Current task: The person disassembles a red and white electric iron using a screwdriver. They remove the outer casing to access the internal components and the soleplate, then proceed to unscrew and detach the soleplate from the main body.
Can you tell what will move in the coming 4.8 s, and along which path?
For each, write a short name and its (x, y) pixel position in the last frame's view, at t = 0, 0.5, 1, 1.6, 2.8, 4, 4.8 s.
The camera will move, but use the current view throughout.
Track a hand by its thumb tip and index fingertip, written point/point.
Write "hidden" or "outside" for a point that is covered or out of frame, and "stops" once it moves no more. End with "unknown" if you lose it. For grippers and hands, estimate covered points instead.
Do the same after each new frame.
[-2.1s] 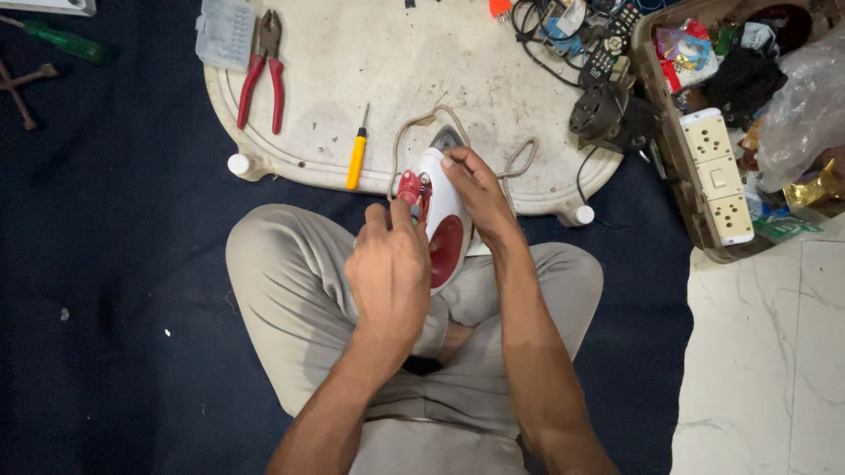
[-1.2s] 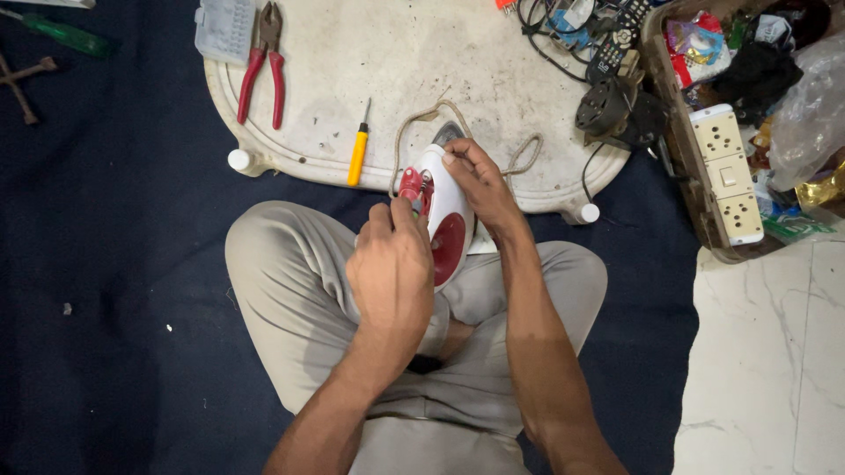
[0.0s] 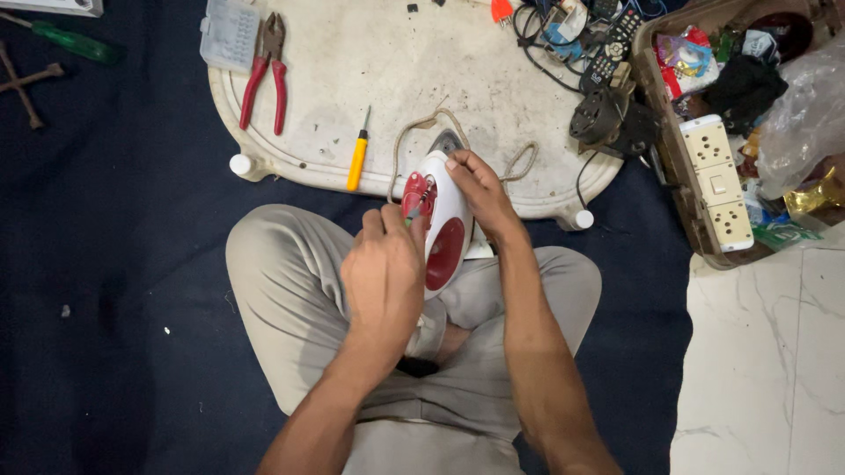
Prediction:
small light green screwdriver: (412, 214) (401, 222) (418, 178) (433, 178) (430, 176) (399, 165) (326, 121)
left hand: (422, 221)/(398, 226) (403, 221)/(389, 223) (437, 199)/(416, 182) (423, 197)/(417, 184) (423, 193)/(416, 179) (420, 170)/(408, 161) (334, 133)/(321, 128)
right hand: (451, 166)/(443, 168) (452, 168)/(446, 169) (445, 173)/(446, 168) (438, 171)/(441, 169) (435, 167)/(439, 166) (444, 169)/(444, 157) (440, 167)/(453, 150)

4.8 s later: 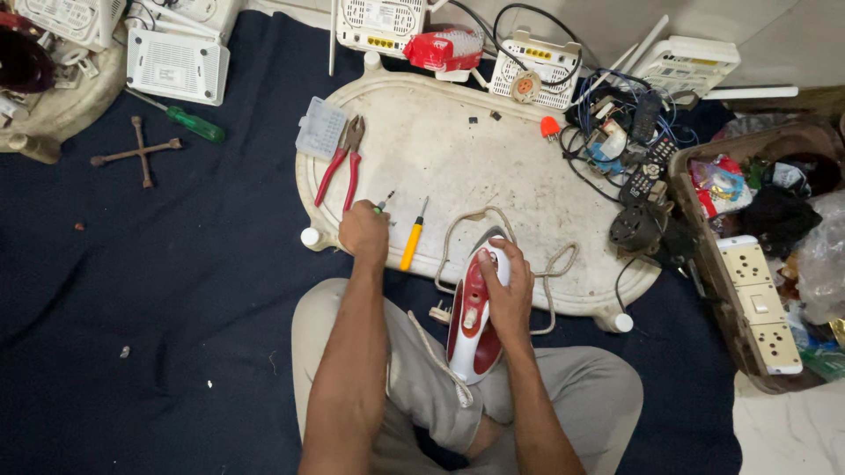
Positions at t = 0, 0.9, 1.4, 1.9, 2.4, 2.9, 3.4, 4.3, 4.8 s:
red and white iron casing: (477, 311) (475, 311) (474, 310) (499, 301) (521, 275) (495, 232) (497, 221) (491, 218) (467, 230)
small light green screwdriver: (382, 206) (406, 217) (451, 239) (482, 270) (485, 247) (446, 234) (453, 201) (499, 250) (487, 249)
left hand: (387, 217)/(376, 212) (413, 215)/(400, 212) (446, 256)/(446, 242) (509, 300)/(494, 273) (515, 301)/(485, 246) (477, 227)/(466, 228) (462, 203)/(462, 218) (503, 264)/(501, 241) (490, 260)/(492, 242)
right hand: (482, 257)/(495, 242) (486, 253)/(492, 240) (489, 259)/(502, 243) (519, 284)/(525, 267) (557, 247)/(565, 238) (508, 263)/(526, 238) (514, 265)/(518, 258) (494, 282)/(511, 259) (500, 258)/(500, 245)

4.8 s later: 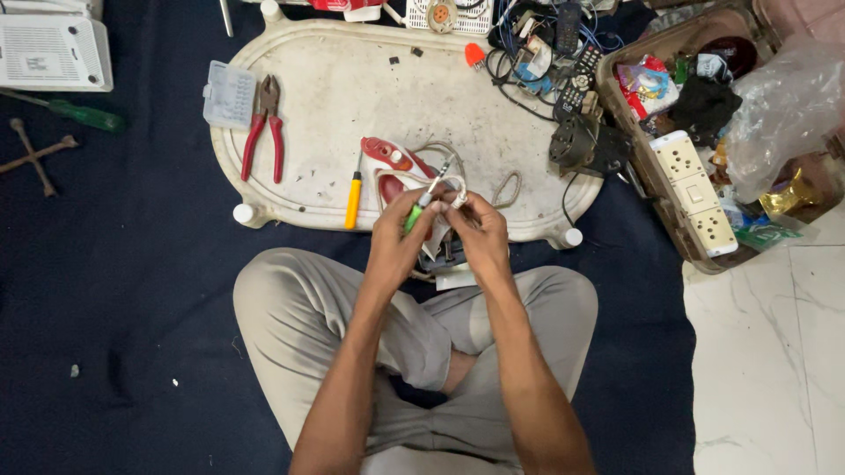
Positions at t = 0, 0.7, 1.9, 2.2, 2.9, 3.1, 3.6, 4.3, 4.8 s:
red and white iron casing: (407, 185) (419, 176) (435, 186) (435, 193) (433, 184) (438, 183) (452, 156) (469, 161) (469, 165)
small light green screwdriver: (424, 199) (417, 210) (375, 208) (373, 206) (375, 226) stops
gray iron soleplate: (445, 255) (445, 255) (445, 255) (445, 255) (445, 255) (460, 247) (475, 179) (501, 151) (523, 171)
left hand: (434, 210)/(433, 192) (422, 218)/(410, 201) (375, 218)/(365, 219) (369, 218)/(367, 215) (464, 229)/(445, 191) (461, 217)/(442, 189) (440, 153)/(424, 149) (456, 154)/(430, 167) (453, 158)/(431, 167)
right hand: (446, 207)/(444, 195) (455, 205)/(462, 186) (479, 201)/(491, 184) (475, 204)/(485, 186) (473, 190)/(477, 175) (487, 173)/(479, 162) (468, 195)/(477, 153) (454, 207)/(483, 163) (459, 207)/(474, 173)

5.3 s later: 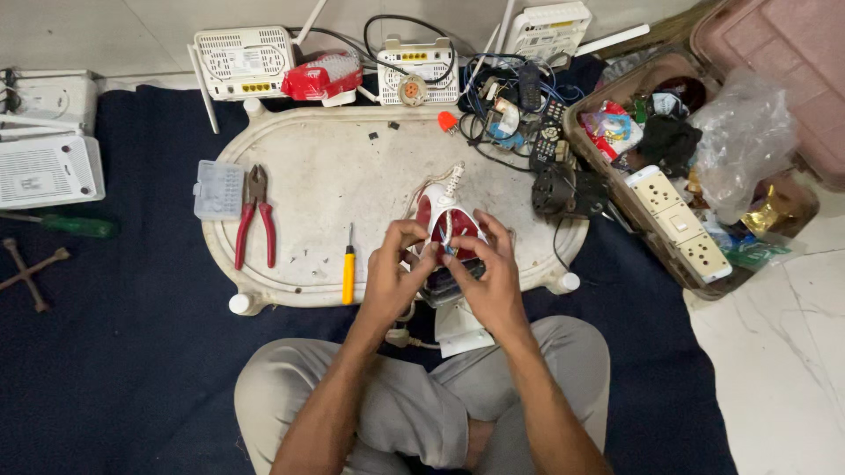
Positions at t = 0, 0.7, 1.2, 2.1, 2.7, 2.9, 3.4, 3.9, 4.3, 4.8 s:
red and white iron casing: (446, 224) (432, 230) (423, 232) (417, 234) (418, 238) (417, 235) (416, 234) (419, 237) (424, 234) (426, 231)
gray iron soleplate: (444, 281) (437, 284) (431, 287) (422, 296) (431, 299) (428, 298) (426, 286) (427, 286) (425, 289) (417, 291)
left hand: (435, 248)/(422, 232) (449, 259)/(427, 235) (410, 256)/(416, 237) (407, 259)/(415, 239) (419, 285)/(421, 255) (415, 279)/(422, 250) (416, 275)/(413, 259) (410, 273)/(406, 261) (418, 273)/(416, 253) (414, 256)/(416, 249)
right hand: (447, 260)/(451, 244) (447, 266)/(446, 246) (440, 274)/(453, 243) (428, 274)/(433, 250) (429, 276)/(435, 260) (430, 277)/(435, 259) (447, 276)/(434, 254) (416, 287)/(429, 255) (417, 277)/(423, 259) (419, 273)/(426, 254)

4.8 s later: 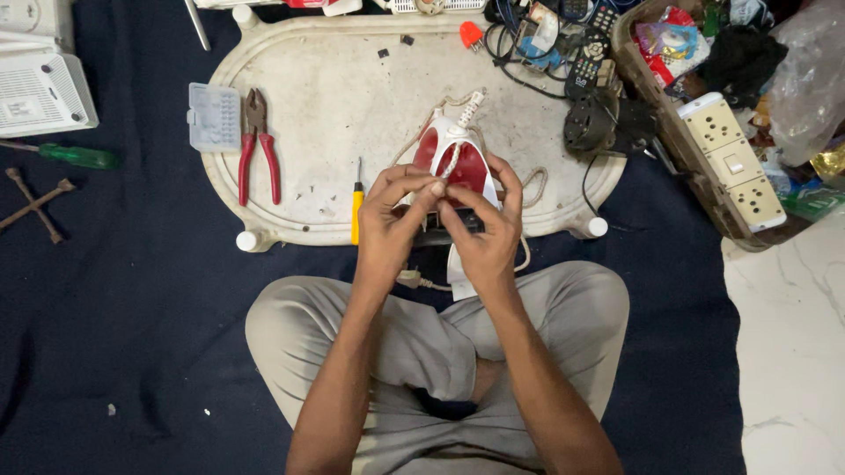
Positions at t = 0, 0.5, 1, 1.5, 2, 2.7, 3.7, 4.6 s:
red and white iron casing: (452, 158) (450, 160) (449, 162) (441, 161) (440, 159) (439, 159) (431, 160) (437, 155)
left hand: (436, 190)/(438, 180) (425, 189)/(433, 183) (415, 191)/(427, 186) (441, 206)/(436, 187) (434, 198)/(428, 187) (415, 184)/(419, 169) (424, 212)/(410, 158) (440, 210)/(423, 184)
right hand: (441, 208)/(450, 186) (440, 202)/(448, 188) (438, 206)/(442, 193) (449, 208)/(453, 195) (440, 202)/(445, 191) (446, 201)/(447, 172) (439, 197)/(444, 185) (451, 185)/(451, 166)

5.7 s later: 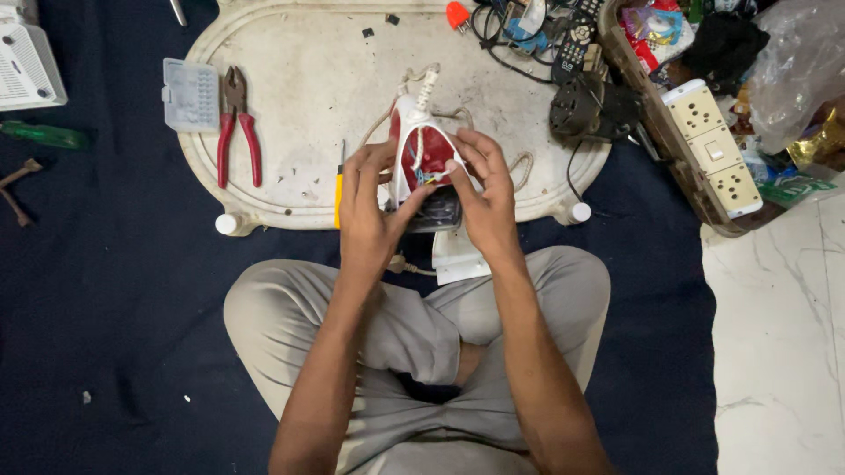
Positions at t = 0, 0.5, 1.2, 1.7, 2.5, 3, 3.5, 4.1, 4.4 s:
red and white iron casing: (424, 148) (421, 155) (418, 156) (427, 156) (453, 126) (513, 127) (504, 139) (504, 136) (517, 145)
gray iron soleplate: (434, 211) (416, 172) stops
left hand: (427, 187)/(394, 146) (427, 202)/(409, 181) (418, 187)/(381, 149) (410, 186)/(380, 153) (409, 202)/(414, 183) (447, 273)/(436, 256) (464, 255)/(456, 261) (446, 253)/(442, 243) (455, 258)/(439, 248)
right hand: (450, 166)/(462, 134) (465, 181)/(452, 165) (443, 222)/(449, 183) (468, 191)/(451, 177) (431, 198)/(443, 163) (470, 180)/(502, 144) (499, 168)/(515, 148) (496, 167)/(505, 156) (524, 169)/(513, 167)

